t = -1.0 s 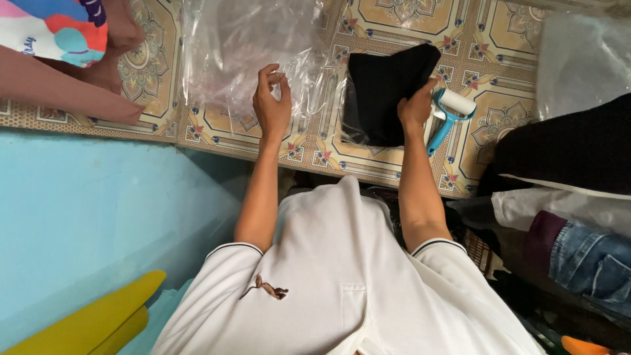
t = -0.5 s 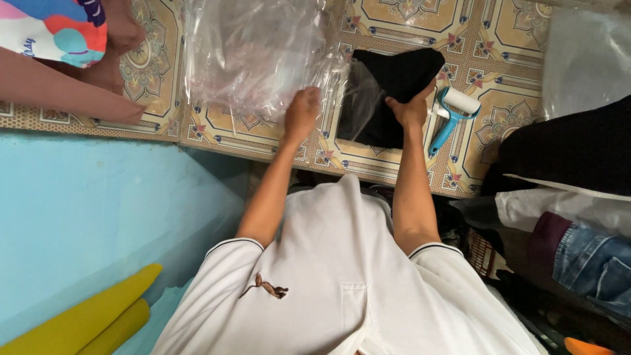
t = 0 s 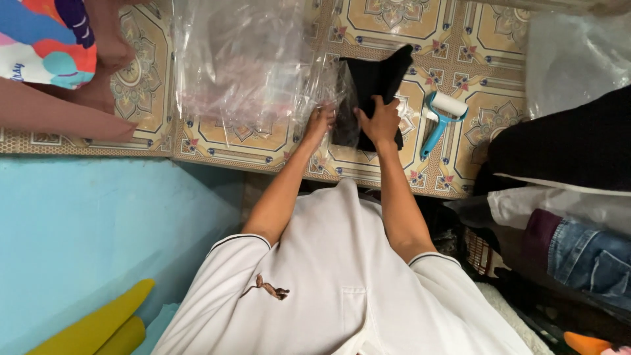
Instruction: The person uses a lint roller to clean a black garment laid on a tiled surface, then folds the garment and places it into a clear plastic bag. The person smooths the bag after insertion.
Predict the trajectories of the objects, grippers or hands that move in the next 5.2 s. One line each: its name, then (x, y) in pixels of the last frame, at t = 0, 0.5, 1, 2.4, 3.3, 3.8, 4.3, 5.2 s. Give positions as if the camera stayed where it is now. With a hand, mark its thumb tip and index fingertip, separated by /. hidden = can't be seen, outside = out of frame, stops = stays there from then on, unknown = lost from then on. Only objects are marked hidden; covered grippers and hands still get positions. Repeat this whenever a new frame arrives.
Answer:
folded black garment: (373, 94) (366, 93) (398, 80) (348, 71) (404, 81) (357, 87) (349, 102) (348, 99)
clear plastic bag: (326, 101) (316, 105) (330, 71) (356, 78) (386, 96) (361, 95) (353, 106) (356, 106)
left hand: (326, 100)/(334, 105) (296, 93)/(297, 81) (297, 71)/(296, 63) (365, 129)/(380, 105) (346, 147)/(333, 111) (376, 122)/(387, 115) (367, 162)/(376, 153) (349, 142)/(354, 114)
right hand: (356, 111)/(373, 99) (331, 113)/(368, 85) (383, 98)/(406, 77) (335, 127)/(345, 87) (374, 93)/(412, 73) (356, 99)/(391, 71) (378, 109)/(389, 91) (373, 150)/(383, 122)

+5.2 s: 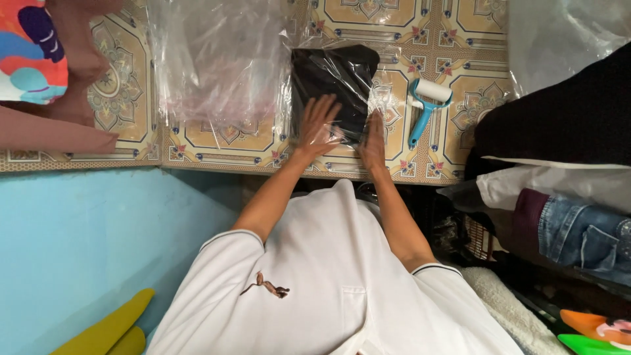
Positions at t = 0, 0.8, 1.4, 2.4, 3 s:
folded black garment: (333, 91) (336, 87) (332, 83) (329, 71) (329, 71)
clear plastic bag: (342, 97) (333, 93) (335, 96) (330, 86) (330, 86)
left hand: (338, 134)/(341, 104) (324, 128)/(309, 101) (329, 135)/(330, 112) (328, 94)/(312, 67) (322, 90)/(314, 68)
right hand: (363, 140)/(371, 111) (318, 122)/(328, 97) (339, 113)/(355, 89) (338, 95)/(348, 65) (345, 108)/(348, 85)

